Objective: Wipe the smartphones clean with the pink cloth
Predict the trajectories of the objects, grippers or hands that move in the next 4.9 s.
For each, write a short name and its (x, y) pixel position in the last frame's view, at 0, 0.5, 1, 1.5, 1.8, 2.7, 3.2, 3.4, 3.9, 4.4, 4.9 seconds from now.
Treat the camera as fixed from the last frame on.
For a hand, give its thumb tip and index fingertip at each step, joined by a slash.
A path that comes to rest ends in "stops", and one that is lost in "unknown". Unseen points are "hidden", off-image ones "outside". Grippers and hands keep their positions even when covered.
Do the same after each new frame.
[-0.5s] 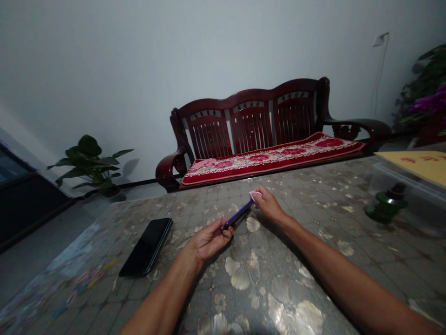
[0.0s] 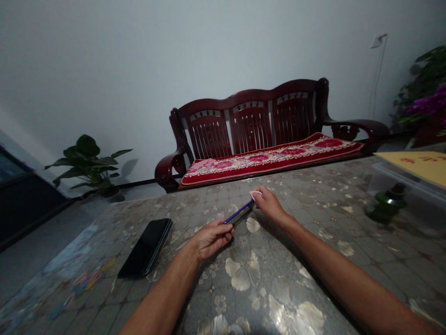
small pink cloth: (256, 195) (256, 196) (252, 199) (249, 202) (244, 206) (259, 202) (258, 197) (260, 201) (257, 200) (252, 196) (251, 196)
left hand: (233, 229)/(233, 222) (237, 225)/(236, 219) (237, 224)/(236, 221) (238, 224)/(237, 220) (238, 225)/(238, 220) (235, 221)/(234, 222) (237, 223)/(235, 222) (236, 225)/(236, 223) (239, 228)/(237, 221) (239, 226)/(237, 220) (244, 239)/(241, 223)
right hand: (253, 193)/(254, 197) (253, 194)/(254, 197) (251, 198)/(250, 202) (247, 203)/(246, 206) (245, 205)/(243, 209) (257, 201)/(256, 206) (254, 195)/(254, 198) (255, 198)/(256, 201) (255, 197)/(255, 199) (250, 193)/(250, 197) (250, 193)/(248, 197)

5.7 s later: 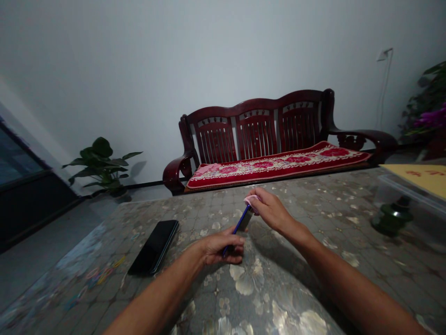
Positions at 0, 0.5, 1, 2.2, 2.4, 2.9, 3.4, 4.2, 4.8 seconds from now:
blue-edged smartphone: (238, 228) (237, 240) (232, 228) (228, 231) stops
small pink cloth: (251, 200) (238, 207) (248, 197) (237, 218) (241, 212) (236, 218) (234, 217) (236, 218) (239, 213)
left hand: (246, 242)/(246, 232) (242, 238)/(246, 233) (239, 243)/(243, 219) (239, 244)/(240, 217) (239, 245)/(240, 217) (237, 247)/(240, 221) stops
right hand: (249, 199)/(247, 203) (238, 205)/(236, 211) (246, 199)/(242, 200) (237, 217)/(235, 219) stops

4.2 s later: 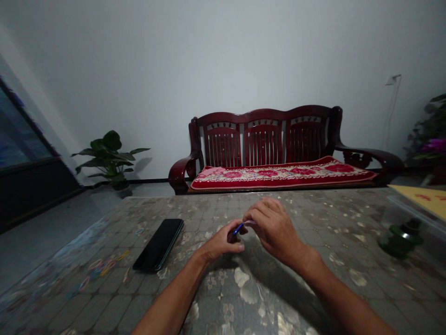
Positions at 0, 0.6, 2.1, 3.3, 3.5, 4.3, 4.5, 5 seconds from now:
blue-edged smartphone: (235, 234) (236, 232) (240, 233) (253, 245) stops
small pink cloth: (249, 222) (252, 218) (254, 212) (259, 213) (258, 213) (254, 215) (253, 216) (254, 219)
left hand: (246, 249)/(248, 226) (245, 250)/(248, 224) (245, 241)/(252, 226) (249, 252)/(242, 221) (245, 276)/(247, 233) (241, 269)/(246, 241) stops
right hand: (250, 220)/(247, 223) (251, 219)/(247, 221) (252, 212)/(249, 213) (254, 219)/(256, 219) (253, 218)/(255, 218) (254, 217)/(252, 218) stops

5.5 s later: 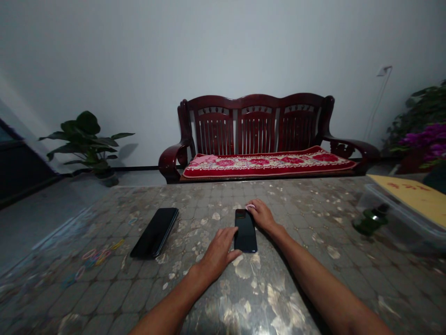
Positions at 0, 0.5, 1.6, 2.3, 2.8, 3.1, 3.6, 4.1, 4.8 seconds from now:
small pink cloth: (249, 207) (247, 209) (252, 211) (249, 212) (245, 208) (240, 209) (239, 210) (240, 214) (246, 219)
right hand: (249, 207)/(247, 209) (249, 208)/(245, 210) (250, 211)/(249, 213) (250, 212)/(247, 213) (246, 209)/(244, 210) (240, 210)/(239, 211) (241, 211)/(238, 212) (242, 213)/(239, 213) (247, 218)/(245, 219)

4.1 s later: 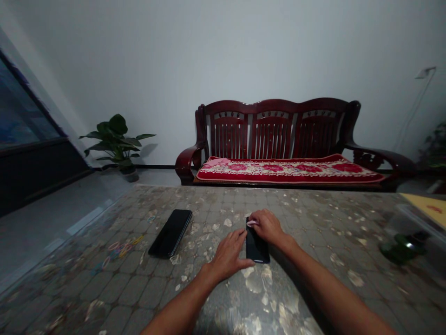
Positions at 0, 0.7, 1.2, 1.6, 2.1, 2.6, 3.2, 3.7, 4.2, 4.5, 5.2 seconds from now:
small pink cloth: (252, 222) (258, 229) (259, 226) (263, 224) (274, 224) (269, 219) stops
left hand: (253, 264)/(250, 233) (250, 262)/(250, 234) (250, 261)/(250, 234) (250, 260)/(251, 235) (250, 260)/(251, 235) (252, 259)/(252, 235) (254, 259)/(254, 234) (252, 258)/(255, 236) (250, 258)/(253, 243) stops
right hand: (254, 222)/(251, 222) (259, 227)/(257, 228) (259, 228)/(258, 229) (262, 226)/(261, 227) (269, 224)/(267, 224) (266, 220)/(263, 219) (269, 220)/(264, 219) stops

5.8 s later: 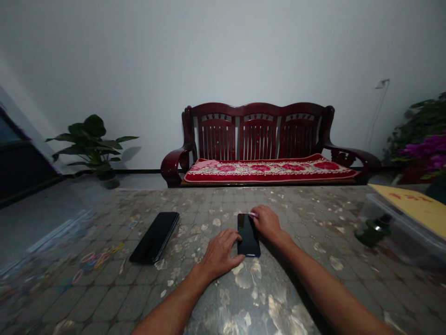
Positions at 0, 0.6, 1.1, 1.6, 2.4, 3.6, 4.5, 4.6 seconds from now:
small pink cloth: (253, 215) (244, 213) (242, 219) (244, 224) (252, 213) (265, 217) (263, 219) (262, 219)
left hand: (238, 255)/(242, 243) (239, 255)/(241, 243) (239, 254)/(241, 244) (239, 253)/(240, 245) (240, 254)/(241, 245) (235, 246)/(236, 219) (233, 250)/(233, 223) (232, 250)/(232, 223)
right hand: (255, 216)/(251, 217) (245, 215)/(243, 216) (243, 219)/(240, 220) (244, 222)/(242, 223) (252, 215)/(250, 215) (259, 215)/(258, 215) (263, 219)/(261, 220) (262, 219)/(261, 220)

